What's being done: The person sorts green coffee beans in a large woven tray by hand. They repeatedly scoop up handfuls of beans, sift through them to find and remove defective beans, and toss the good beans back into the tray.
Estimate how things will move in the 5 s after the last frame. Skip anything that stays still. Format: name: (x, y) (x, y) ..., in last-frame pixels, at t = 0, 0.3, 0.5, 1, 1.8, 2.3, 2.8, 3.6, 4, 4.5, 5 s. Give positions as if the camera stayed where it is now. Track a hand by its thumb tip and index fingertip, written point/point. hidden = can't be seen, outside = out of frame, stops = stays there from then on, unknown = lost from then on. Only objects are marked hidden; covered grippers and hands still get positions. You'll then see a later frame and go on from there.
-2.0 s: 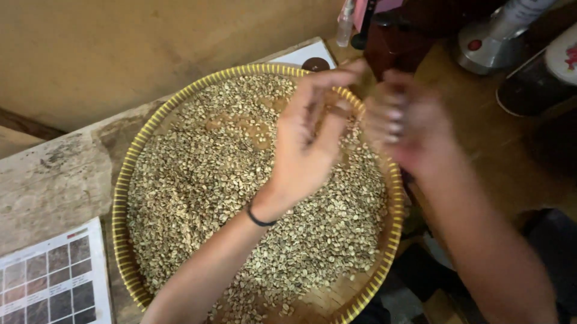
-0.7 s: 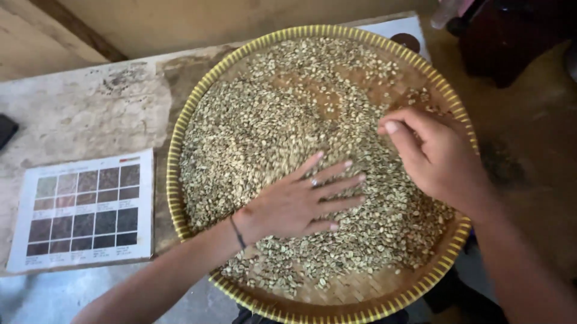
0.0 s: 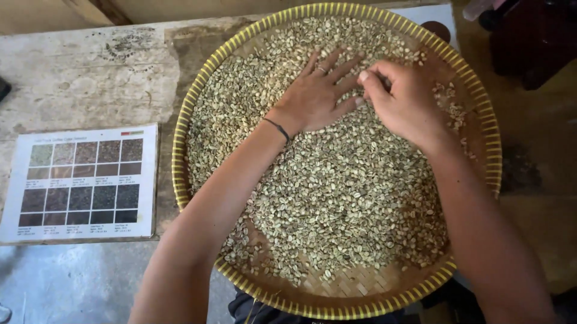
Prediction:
pile of green coffee beans: (325, 157) (325, 155) (324, 155) (321, 154) (317, 151) (308, 147) (310, 146) (325, 148) (326, 147) (317, 147) (317, 147)
left hand: (367, 101)/(372, 71) (352, 105)/(366, 69) (330, 101)/(335, 86) (291, 111)/(295, 81) (273, 94)/(286, 74) (265, 87)/(282, 75) (258, 85)/(282, 75) (287, 106)/(285, 72) (295, 114)/(296, 74) (368, 182)/(372, 133) (321, 199)/(342, 185)
right hand: (364, 80)/(367, 97) (368, 96)/(365, 101) (364, 96)/(360, 103) (372, 88)/(370, 85) (246, 244)/(226, 222) (248, 244)/(228, 205) (283, 166)/(265, 128) (375, 101)/(368, 81) (382, 89)/(378, 75) (376, 86)/(374, 83) (381, 93)/(374, 87)

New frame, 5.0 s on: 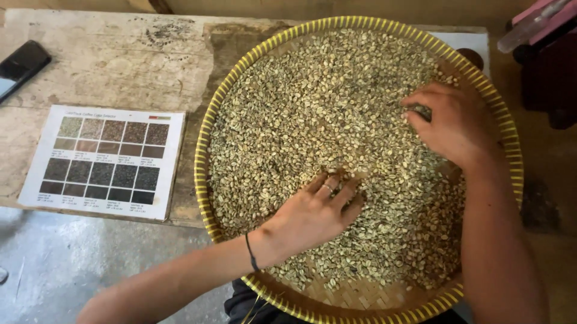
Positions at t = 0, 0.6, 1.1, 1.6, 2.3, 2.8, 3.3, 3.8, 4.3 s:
pile of green coffee beans: (343, 157) (346, 158) (347, 159) (344, 156) (338, 157) (339, 156) (341, 155) (335, 153) (329, 155)
left hand: (336, 210)/(360, 199) (313, 215)/(347, 211) (317, 131)/(327, 130) (333, 122)/(336, 119) (303, 96)/(302, 97) (321, 122)/(325, 119) (318, 119)/(323, 117) (303, 85)/(301, 89) (290, 77)/(289, 79)
right hand: (410, 113)/(403, 106) (387, 145)/(383, 143) (385, 121)/(380, 112) (363, 121)/(359, 118) (339, 126)/(340, 124) (361, 113)/(358, 114) (376, 105)/(374, 105) (343, 125)/(338, 120) (337, 125)/(332, 120)

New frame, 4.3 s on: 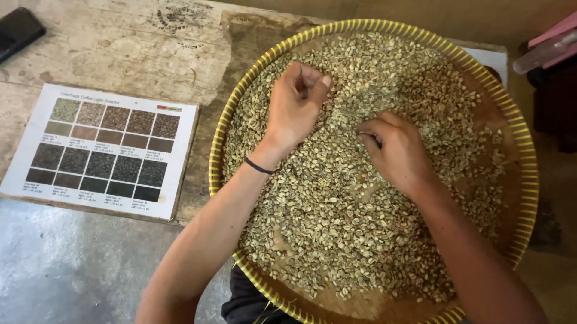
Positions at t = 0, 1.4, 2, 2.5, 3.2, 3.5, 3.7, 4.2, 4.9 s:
small handful of dark defective beans: hidden (360, 116) (355, 129) (352, 129) (311, 101) (315, 104) (317, 107) hidden hidden
left hand: (324, 81)/(322, 84) (357, 115)/(360, 108) (348, 108)/(368, 119) (346, 101)/(370, 119) (311, 81)/(322, 83) (316, 85)/(329, 87) (321, 89)/(334, 92) (341, 127)/(343, 123) (337, 129)/(342, 128)
right hand: (364, 135)/(358, 129) (381, 115)/(380, 112) (368, 124)/(367, 121) (367, 126)/(359, 117) (357, 128)/(353, 122) (355, 129)/(351, 125) (364, 123)/(360, 122) (375, 120)/(371, 115) (379, 120)/(377, 117)

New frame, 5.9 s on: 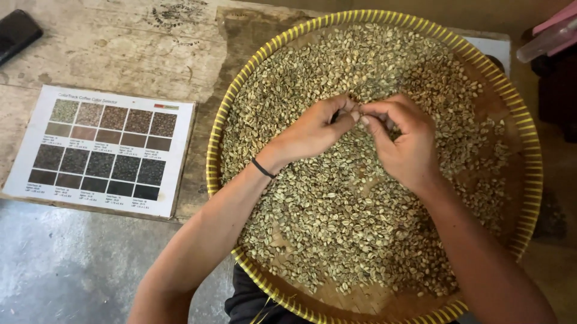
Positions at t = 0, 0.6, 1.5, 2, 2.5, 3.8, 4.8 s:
small handful of dark defective beans: hidden (352, 127) (355, 124) (302, 105) (285, 98) hidden hidden
left hand: (352, 119)/(360, 125) (342, 82)/(370, 117) (343, 82)/(377, 115) (314, 74)/(294, 93) (284, 61)/(280, 83) (280, 57)/(279, 79) (316, 79)/(318, 99)
right hand: (367, 114)/(363, 108) (365, 120)/(361, 118) (382, 112)/(373, 105) (457, 93)/(438, 75) (401, 95)/(389, 82) (328, 219)/(318, 214) (328, 160)/(329, 159)

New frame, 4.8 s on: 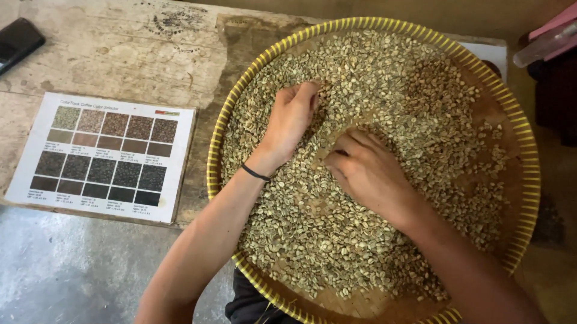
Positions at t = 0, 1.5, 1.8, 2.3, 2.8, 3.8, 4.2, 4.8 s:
left hand: (316, 86)/(319, 107) (300, 78)/(310, 98) (295, 76)/(306, 97) (329, 97)/(332, 108) (340, 127)/(344, 121) (358, 117)/(353, 114) (348, 110)/(357, 127) (332, 88)/(323, 114)
right hand: (329, 165)/(330, 165) (322, 153)/(317, 112) (332, 213)/(309, 203) (393, 180)/(382, 177) (358, 128)/(355, 123) (382, 111)/(380, 109) (353, 127)/(352, 125) (335, 182)/(331, 182)

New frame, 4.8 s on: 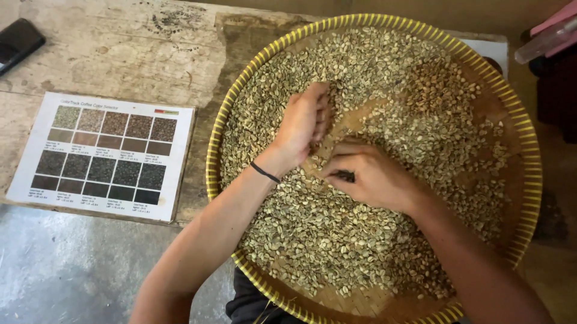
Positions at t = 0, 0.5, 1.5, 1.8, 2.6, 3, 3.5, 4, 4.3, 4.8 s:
small handful of dark defective beans: hidden hidden (340, 145) (337, 135) hidden hidden hidden hidden (334, 134) (350, 145)
left hand: (327, 85)/(317, 111) (320, 85)/(311, 108) (349, 102)/(358, 136) (343, 101)/(346, 134) (320, 87)/(319, 117) (324, 89)/(320, 118) (325, 91)/(322, 120) (329, 95)/(330, 121) (340, 103)/(351, 127) (346, 100)/(376, 135)
right hand: (331, 179)/(327, 179) (322, 187)/(319, 186) (349, 134)/(348, 138) (353, 133)/(346, 133) (361, 147)/(356, 145) (364, 182)/(357, 172) (360, 181)/(359, 170) (351, 180)/(354, 175) (365, 159)/(361, 156) (365, 136)/(361, 133)

